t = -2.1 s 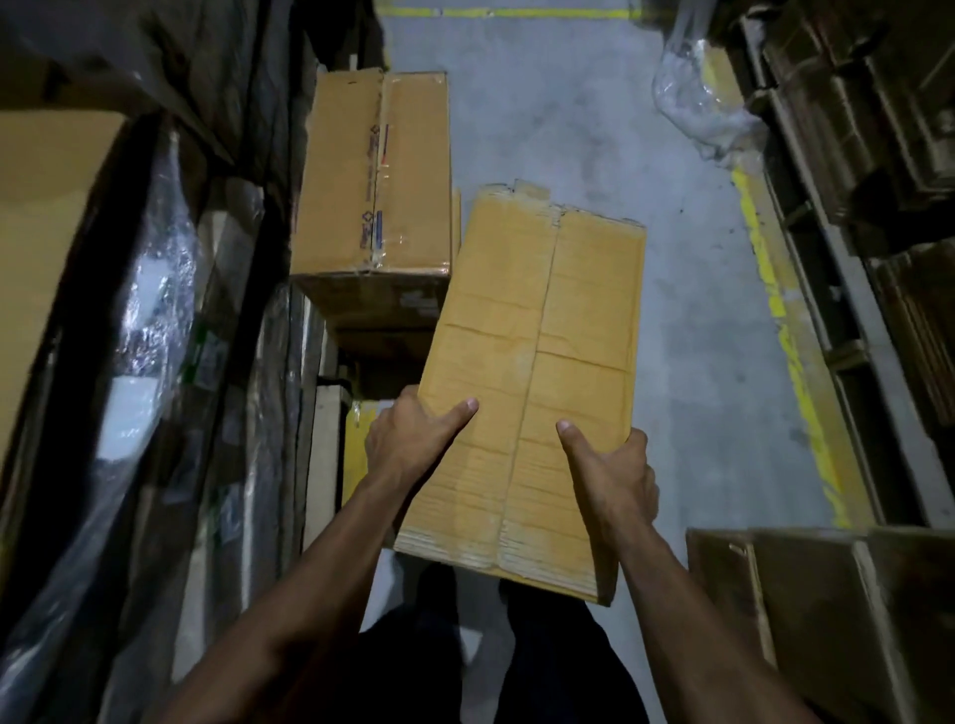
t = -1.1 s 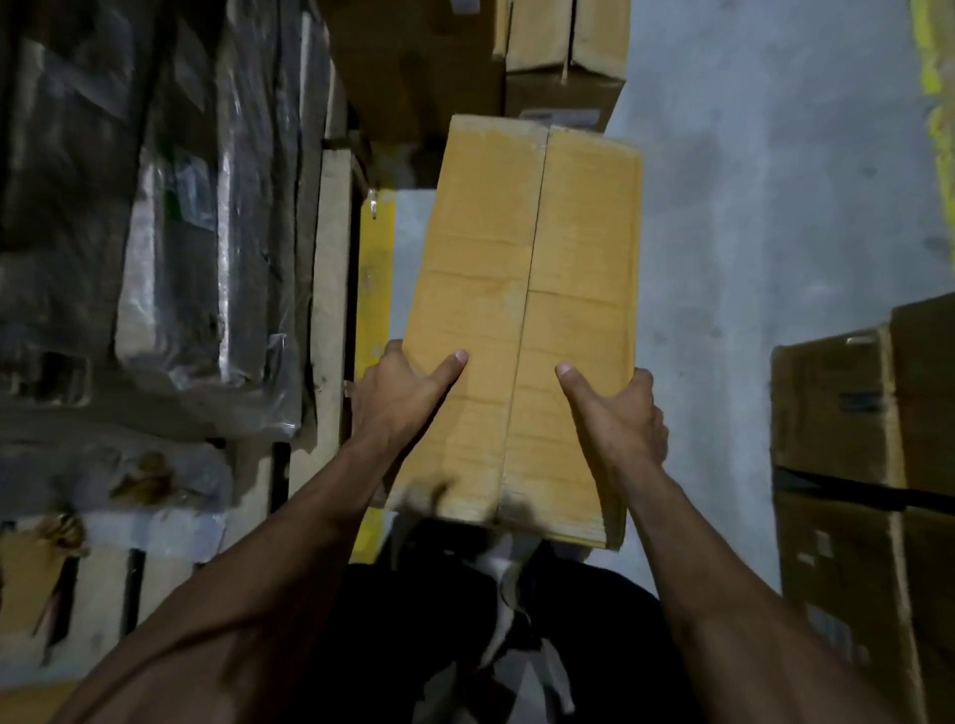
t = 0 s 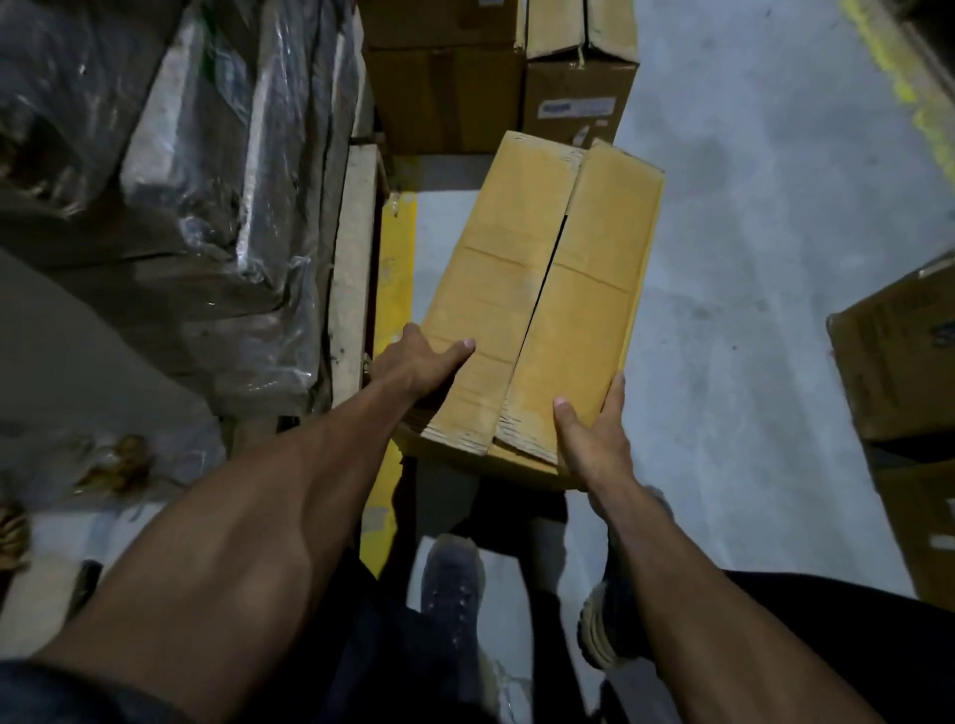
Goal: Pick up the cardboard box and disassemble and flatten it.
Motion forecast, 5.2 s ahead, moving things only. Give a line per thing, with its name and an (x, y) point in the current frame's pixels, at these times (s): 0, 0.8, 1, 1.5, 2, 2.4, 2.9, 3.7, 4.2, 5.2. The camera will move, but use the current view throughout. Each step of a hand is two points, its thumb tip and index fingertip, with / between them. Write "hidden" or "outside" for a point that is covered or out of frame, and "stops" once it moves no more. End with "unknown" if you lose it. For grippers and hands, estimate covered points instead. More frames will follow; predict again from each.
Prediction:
plain yellow-brown cardboard box: (540, 306) (570, 308) (570, 308) (576, 306) (587, 455) (602, 415) (634, 305) (612, 371) (601, 387) (567, 361)
left hand: (471, 335)/(411, 330) (534, 426)/(498, 361) (517, 480)/(499, 380) (515, 424)/(499, 348) (556, 301)/(531, 223) (572, 222)/(522, 122) (502, 518)/(504, 316) (554, 216)/(489, 103) (522, 302)/(439, 250) (522, 398)/(494, 345)
right hand: (563, 395)/(626, 373) (603, 435)/(650, 383) (591, 488)/(642, 397) (605, 436)/(656, 369) (706, 350)/(789, 295) (748, 225)/(833, 159) (679, 534)/(745, 353) (735, 270)/(848, 180) (686, 353)/(798, 326) (610, 403)/(681, 384)

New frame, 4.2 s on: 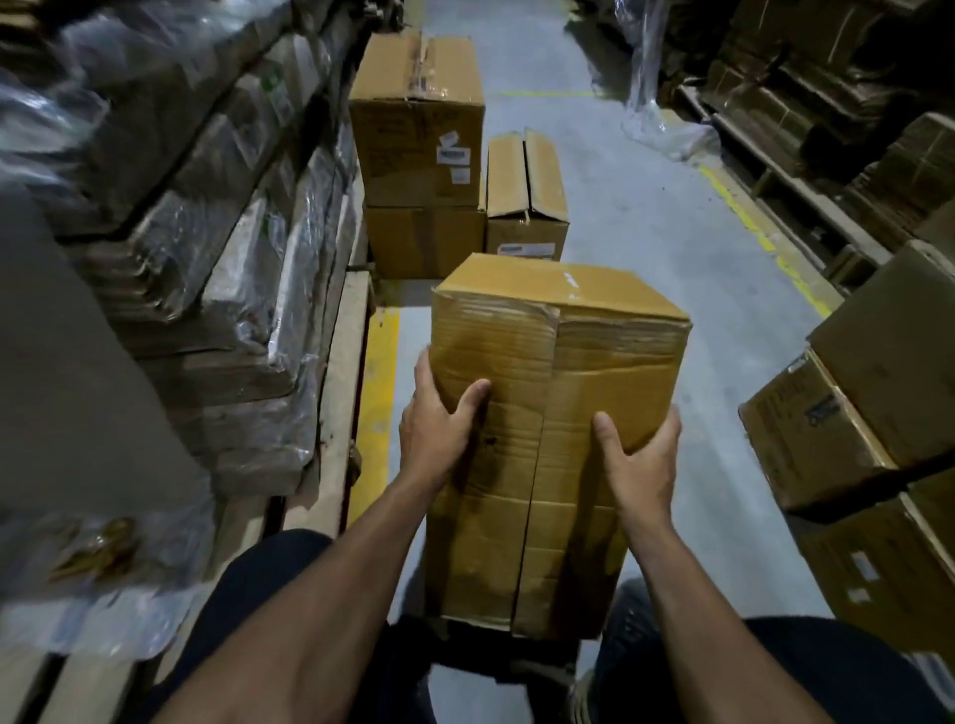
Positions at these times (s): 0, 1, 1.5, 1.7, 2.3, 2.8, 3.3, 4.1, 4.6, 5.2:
plain yellow-brown cardboard box: (545, 440) (525, 434) (524, 433) (521, 424) (508, 436) (512, 415) (517, 412) (531, 423) (505, 385) (500, 389)
left hand: (486, 378)/(428, 345) (489, 464)/(466, 423) (536, 478)/(517, 456) (526, 452)/(493, 439) (447, 459)/(424, 429) (442, 443)/(428, 456) (446, 443)/(433, 455) (444, 445)/(429, 458) (455, 404)/(432, 382) (499, 405)/(487, 416)
right hand: (600, 413)/(674, 395) (561, 467)/(616, 452) (561, 465)/(617, 450) (558, 464)/(614, 449) (560, 465)/(613, 449) (556, 438)/(598, 413) (518, 438)/(531, 434) (594, 439)/(619, 457) (595, 418)/(598, 444) (575, 458)/(581, 458)

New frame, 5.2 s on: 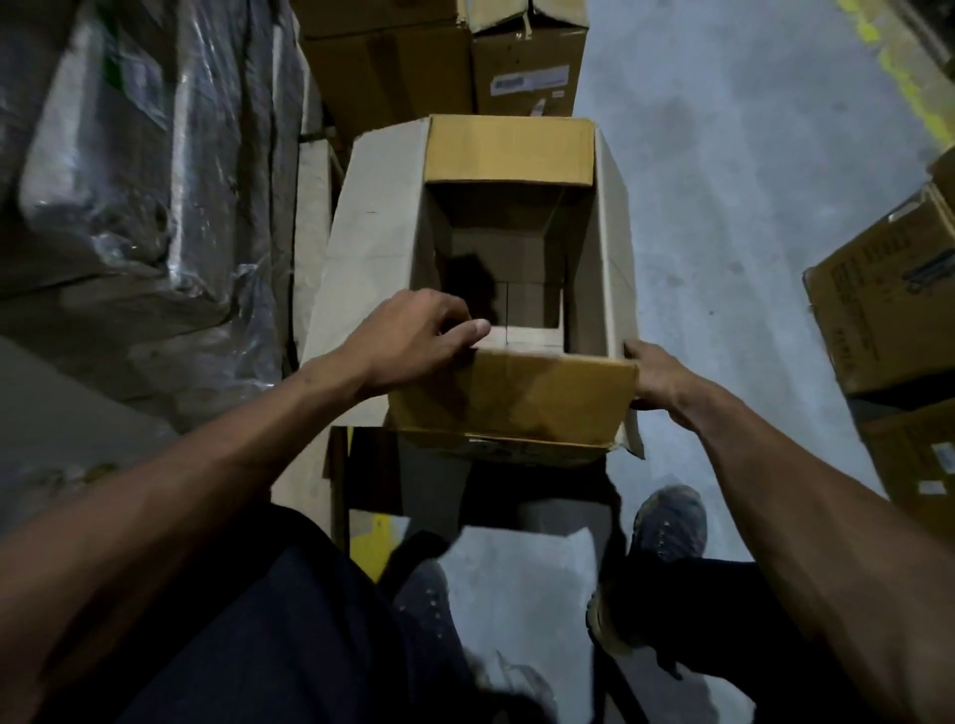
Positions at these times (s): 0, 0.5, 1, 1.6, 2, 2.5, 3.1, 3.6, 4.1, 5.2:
plain yellow-brown cardboard box: (492, 291) (485, 323) (451, 402) (475, 401) (472, 363) (475, 320) (478, 351) (463, 355) (473, 379) (562, 309)
left hand: (487, 321)/(475, 333) (490, 492)/(471, 451) (456, 581)/(460, 541) (421, 282)/(465, 307) (468, 223)/(464, 231) (505, 194)/(482, 148) (502, 199)/(492, 185) (405, 332)/(376, 283) (385, 396)/(371, 354) (555, 341)/(548, 289)
right hand: (596, 368)/(604, 366) (598, 379)/(615, 360) (578, 481)/(591, 460) (568, 343)/(603, 315) (561, 329)/(586, 308) (565, 325)/(589, 296) (562, 329)/(579, 305) (566, 350)/(590, 321) (573, 400)/(580, 384) (762, 336)/(750, 320)

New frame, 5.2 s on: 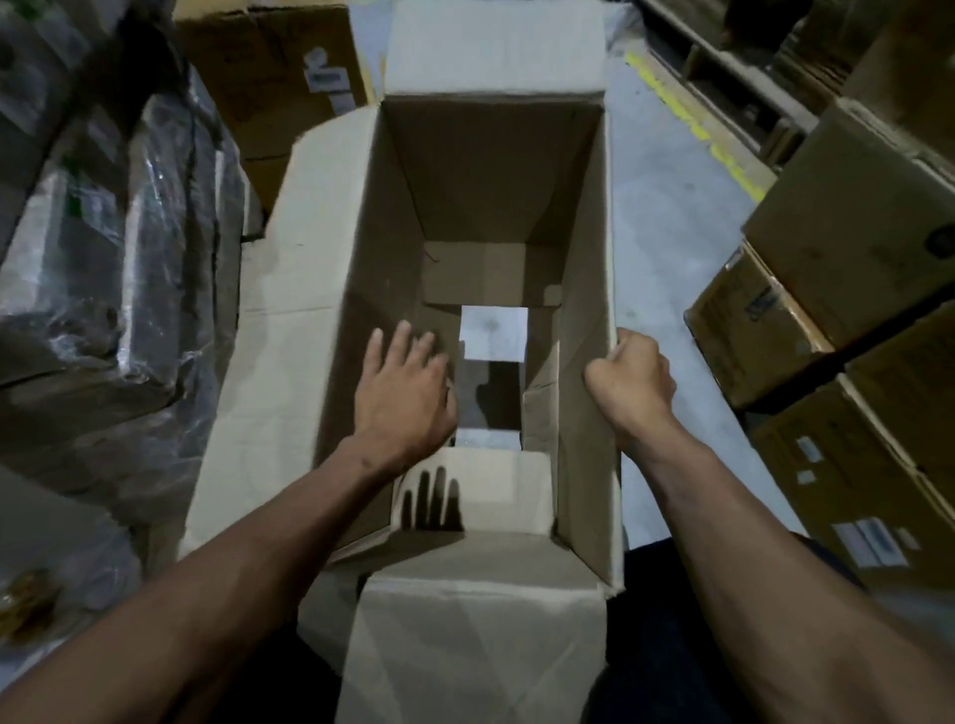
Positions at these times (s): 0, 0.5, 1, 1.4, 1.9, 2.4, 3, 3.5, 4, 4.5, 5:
plain yellow-brown cardboard box: (455, 358) (457, 372) (438, 380) (450, 347) (469, 356) (467, 366) (555, 357) (588, 374) (509, 313) (435, 124) outside
left hand: (454, 384)/(447, 345) (508, 499)/(491, 484) (513, 501)/(474, 506) (482, 411)/(466, 393) (369, 367)/(324, 340) (350, 375)/(334, 360) (418, 439)/(422, 393) (537, 499)/(489, 412) (459, 389)/(445, 388) (393, 84)/(388, 98) outside
right hand: (601, 361)/(593, 350) (614, 346)/(608, 325) (593, 336)/(593, 312) (591, 344)/(586, 323) (593, 371)/(586, 347) (609, 367)/(607, 348) (611, 344)/(617, 321) (628, 334)/(637, 326) (537, 301)/(558, 291) (567, 368)/(601, 387) outside

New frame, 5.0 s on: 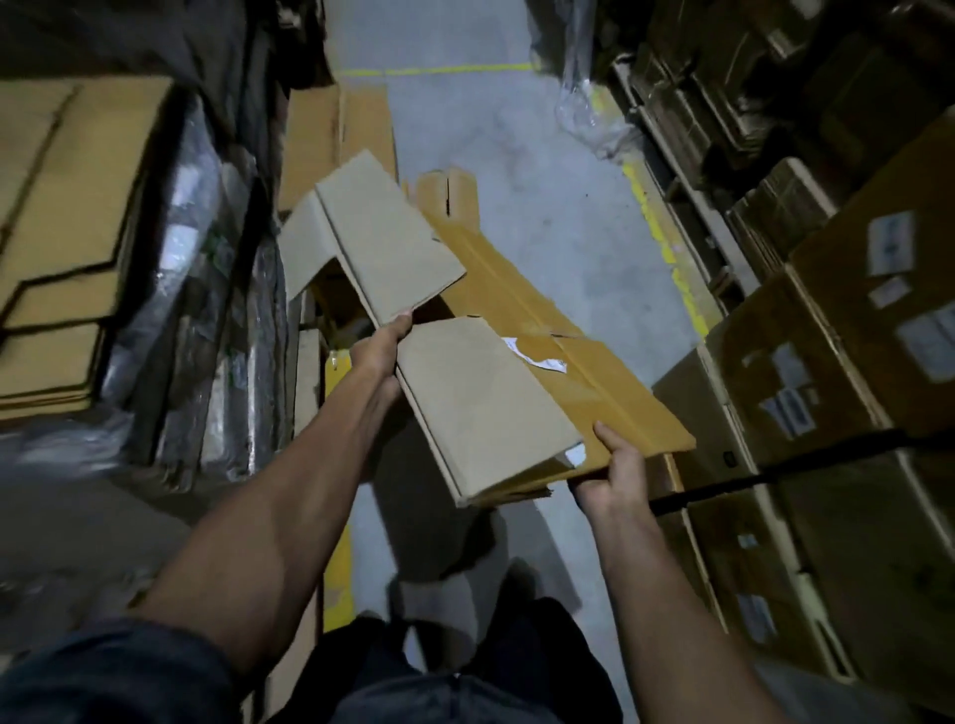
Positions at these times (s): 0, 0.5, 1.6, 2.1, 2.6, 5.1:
plain yellow-brown cardboard box: (477, 343) (524, 336) (455, 347) (466, 409) (500, 428) outside
left hand: (417, 316)/(415, 327) (414, 359)/(447, 373) unknown
right hand: (588, 426)/(584, 423) (622, 352)/(622, 341) (521, 360)/(535, 350) (539, 431)/(553, 426) (622, 490)/(619, 516) unknown

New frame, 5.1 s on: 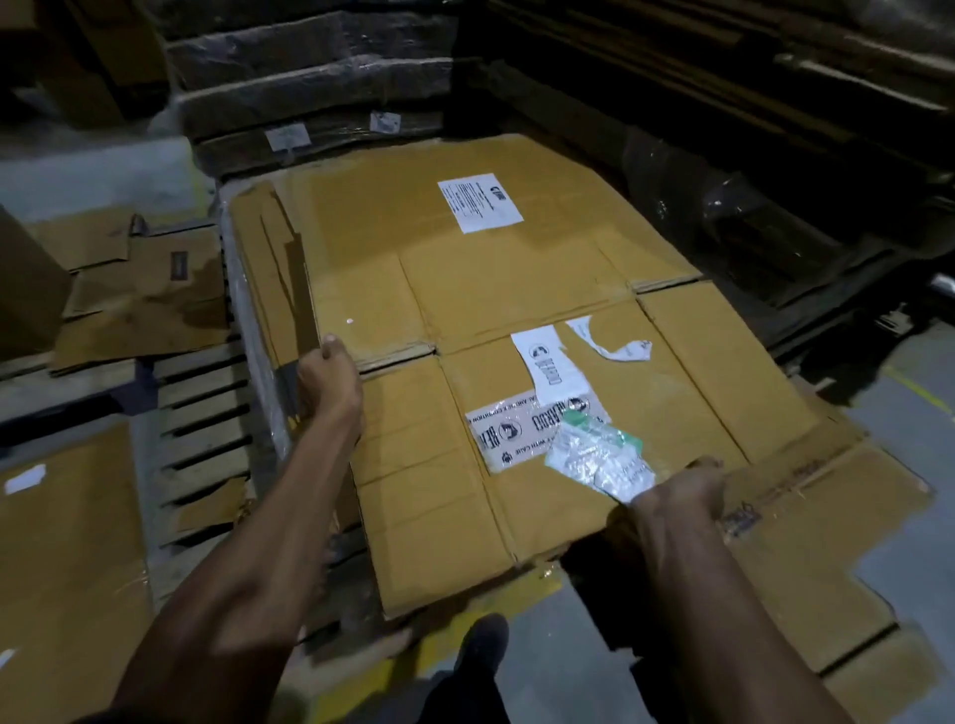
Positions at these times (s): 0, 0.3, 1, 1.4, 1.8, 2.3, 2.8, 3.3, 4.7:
plain yellow-brown cardboard box: (522, 343) (464, 277) (451, 270) (444, 249) (453, 244) (505, 264) hidden hidden hidden
cardboard box with blue-printed tape: (813, 522) (813, 522) (813, 522) (813, 522) (813, 522) (813, 522) (813, 522) (786, 495) outside
left hand: (322, 336)/(346, 358) (349, 304)/(316, 306) (455, 430)/(435, 390) (427, 385)/(421, 360) (462, 372)/(455, 357) (686, 435)/(669, 439) (762, 488)/(740, 462) (754, 480)/(708, 457) (497, 664)/(462, 649)

